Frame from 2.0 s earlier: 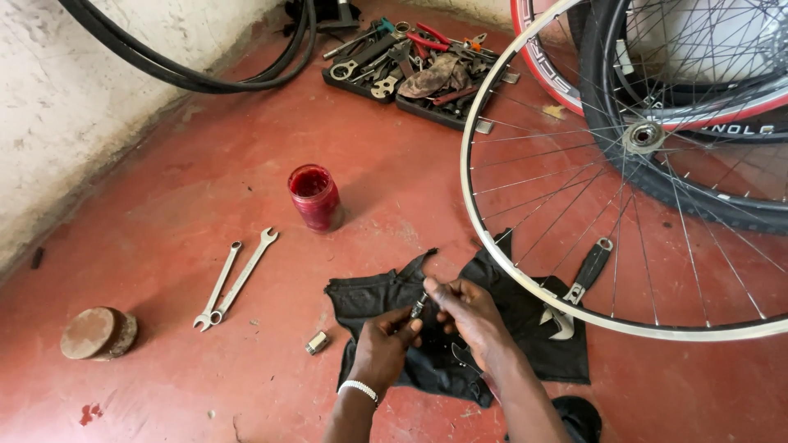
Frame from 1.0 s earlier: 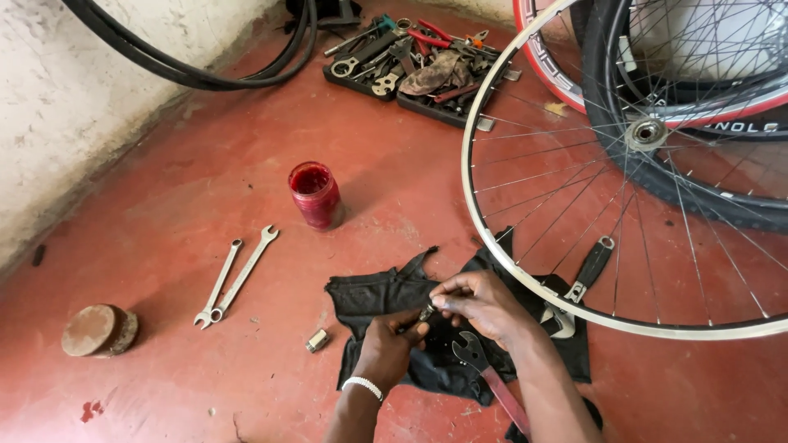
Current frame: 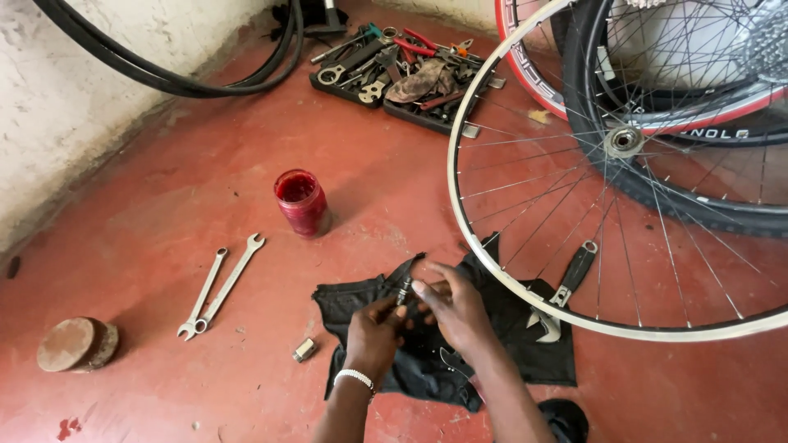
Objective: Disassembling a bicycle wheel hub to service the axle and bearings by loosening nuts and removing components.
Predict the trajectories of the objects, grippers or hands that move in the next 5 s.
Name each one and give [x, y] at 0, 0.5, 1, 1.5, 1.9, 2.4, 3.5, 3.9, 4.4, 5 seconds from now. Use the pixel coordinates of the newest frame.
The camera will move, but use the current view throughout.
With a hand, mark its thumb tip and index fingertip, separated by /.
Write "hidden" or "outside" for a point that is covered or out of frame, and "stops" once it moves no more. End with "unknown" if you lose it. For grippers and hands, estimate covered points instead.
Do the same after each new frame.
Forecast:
metal hub axle: [400, 297] [378, 294] [374, 277] [375, 258] stops
flat black cloth: [427, 348] [427, 348] [427, 348] [427, 348] [427, 348] [445, 329] [445, 338] [453, 337] [445, 338] [453, 330]
red-handled pedal wrench: [465, 375] [465, 375] [465, 375] [465, 375] [465, 375] [483, 371] [546, 351] stops
left hand: [403, 312]/[407, 299] [352, 293]/[356, 285] [367, 295]/[364, 283] [406, 372]/[359, 342] [385, 392]/[344, 348] [458, 403]/[429, 354] [498, 399]/[495, 384] [497, 390]/[498, 380] [485, 385]/[488, 376] [450, 384]/[404, 342]
right hand: [419, 290]/[424, 269] [426, 304]/[424, 303] [425, 298]/[413, 282] [491, 345]/[495, 344] [501, 365]/[506, 350] [470, 379]/[487, 382] [506, 400]/[510, 386] [501, 388]/[513, 385] [493, 377]/[506, 376] [495, 341]/[490, 326]

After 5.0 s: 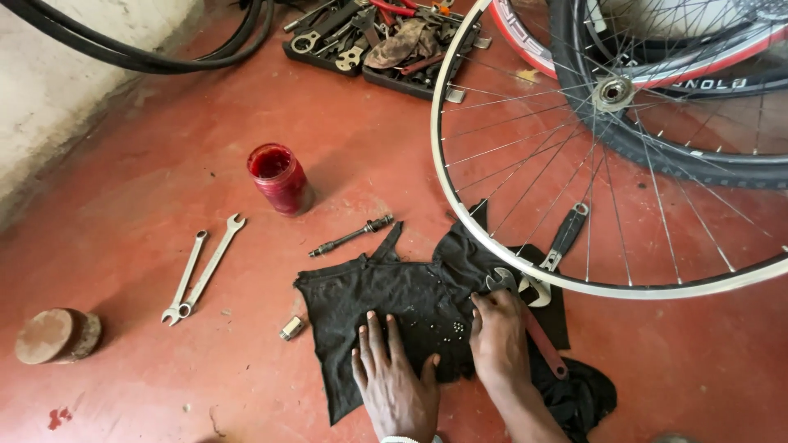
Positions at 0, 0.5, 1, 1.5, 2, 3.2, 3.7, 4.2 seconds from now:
left hand: [435, 359]/[387, 321] [416, 384]/[380, 328] [429, 379]/[379, 322] [427, 379]/[382, 323] [425, 380]/[382, 329] [408, 311]/[422, 276] [399, 312]/[415, 269] [395, 312]/[412, 271]
right hand: [478, 314]/[473, 300] [416, 379]/[436, 336] [428, 399]/[438, 341] [425, 354]/[448, 321] [421, 341]/[423, 317] [452, 308]/[448, 296] [450, 348]/[441, 313] [450, 358]/[439, 328]

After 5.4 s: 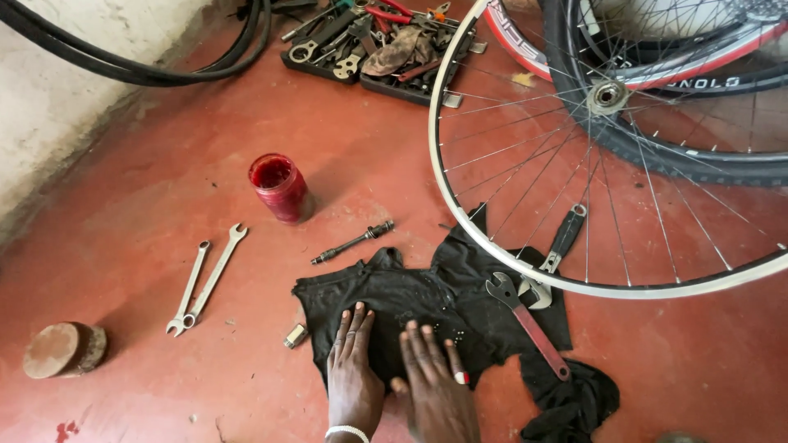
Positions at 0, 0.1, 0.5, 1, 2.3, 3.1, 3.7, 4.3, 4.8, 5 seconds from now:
left hand: [370, 363]/[370, 315] [374, 365]/[372, 314] [380, 365]/[371, 315] [390, 368]/[370, 316] [415, 361]/[417, 354] [416, 366]/[417, 355] [423, 365]/[425, 359] [409, 373]/[420, 368] [420, 384]/[388, 363] [399, 370]/[391, 367]
right hand: [394, 383]/[405, 336] [393, 384]/[407, 335] [432, 372]/[460, 326] [410, 388]/[431, 338] [438, 385]/[439, 377] [443, 366]/[448, 362] [448, 351]/[449, 348] [440, 335]/[449, 338] [479, 353]/[477, 340] [466, 351]/[471, 338]

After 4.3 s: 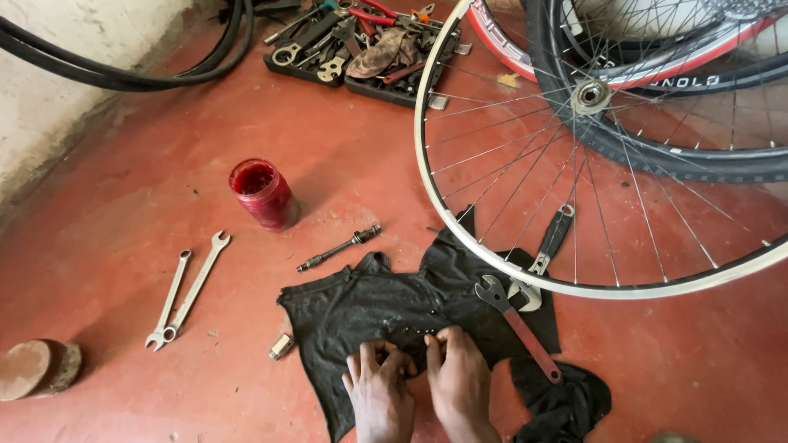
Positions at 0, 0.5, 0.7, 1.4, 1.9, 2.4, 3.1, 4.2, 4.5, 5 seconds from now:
left hand: [400, 383]/[411, 377] [411, 394]/[378, 373] [389, 380]/[381, 377] [434, 356]/[429, 321] [444, 376]/[424, 325] [446, 380]/[427, 335] [444, 369]/[424, 323] [429, 371]/[422, 332] [389, 345]/[392, 339] [384, 401]/[376, 364]
right hand: [431, 343]/[440, 346] [470, 360]/[468, 347] [457, 359]/[462, 345] [446, 347]/[438, 319] [451, 331]/[445, 322] [428, 337]/[436, 312] [450, 342]/[438, 313] [455, 335]/[462, 305] [460, 354]/[469, 331] [486, 371]/[478, 344]

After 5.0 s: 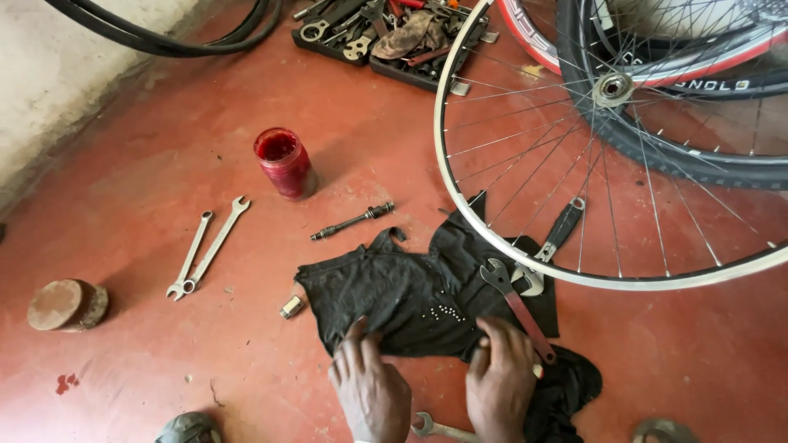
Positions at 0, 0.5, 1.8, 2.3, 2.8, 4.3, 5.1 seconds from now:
flat black cloth: [419, 295] [421, 305] [392, 318] stops
small brown jar: [86, 306] [86, 306] [398, 245] [429, 251] [409, 257] [384, 294] [375, 283]
round brown lid: [55, 304] [55, 304] [409, 229] [453, 240] [434, 249] [409, 292] [445, 270]
left hand: [384, 368]/[379, 334] [411, 360]/[390, 318] [362, 221]/[377, 233] [456, 279]/[437, 216] [444, 290]/[429, 227] [392, 317]/[407, 269] [391, 326]/[368, 251]
right hand: [483, 349]/[478, 323] [437, 365]/[451, 317] [393, 257]/[429, 206] [430, 267]/[460, 230] [406, 270]/[432, 247] [392, 287]/[411, 287] [448, 302]/[440, 237]

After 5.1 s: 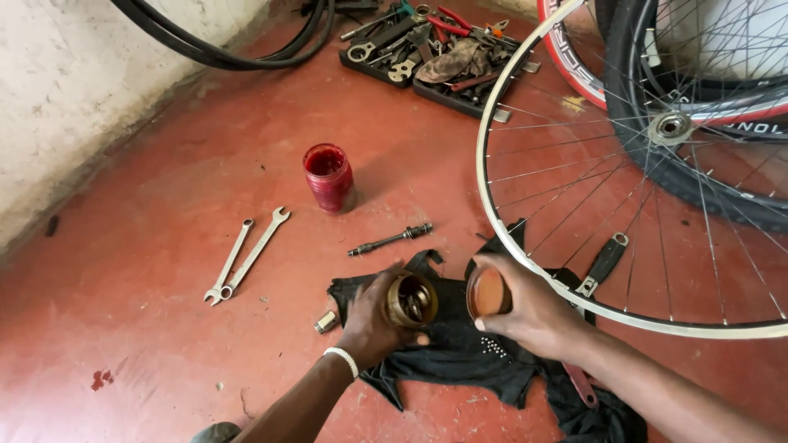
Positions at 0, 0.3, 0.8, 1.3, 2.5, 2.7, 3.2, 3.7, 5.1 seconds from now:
flat black cloth: [453, 342] [453, 342] [453, 342] [445, 317] [443, 332] [424, 354] [446, 316] [427, 313] [427, 313]
small brown jar: [410, 303] [381, 302] [360, 312] stops
round brown lid: [488, 295] [529, 353] [512, 368] [505, 351] [491, 350] [436, 306] [354, 307] [468, 298] [461, 314]
small steel ball bearings: [495, 348] [495, 348] [495, 348] [490, 351] [478, 347] [418, 307] hidden hidden hidden
left hand: [423, 347]/[403, 269] [398, 342]/[375, 276] [447, 332]/[459, 324] [458, 339]/[477, 326] [434, 369]/[417, 386] [388, 362]/[365, 385] [348, 352]/[342, 361] [410, 385]/[441, 342] [424, 379]/[441, 349]
right hand: [485, 327]/[478, 261] [528, 389]/[527, 325] [499, 396]/[515, 357] [482, 376]/[495, 357] [497, 366]/[494, 317] [440, 326]/[432, 273] [385, 343]/[328, 317] [480, 309]/[474, 268] [482, 321]/[463, 303]

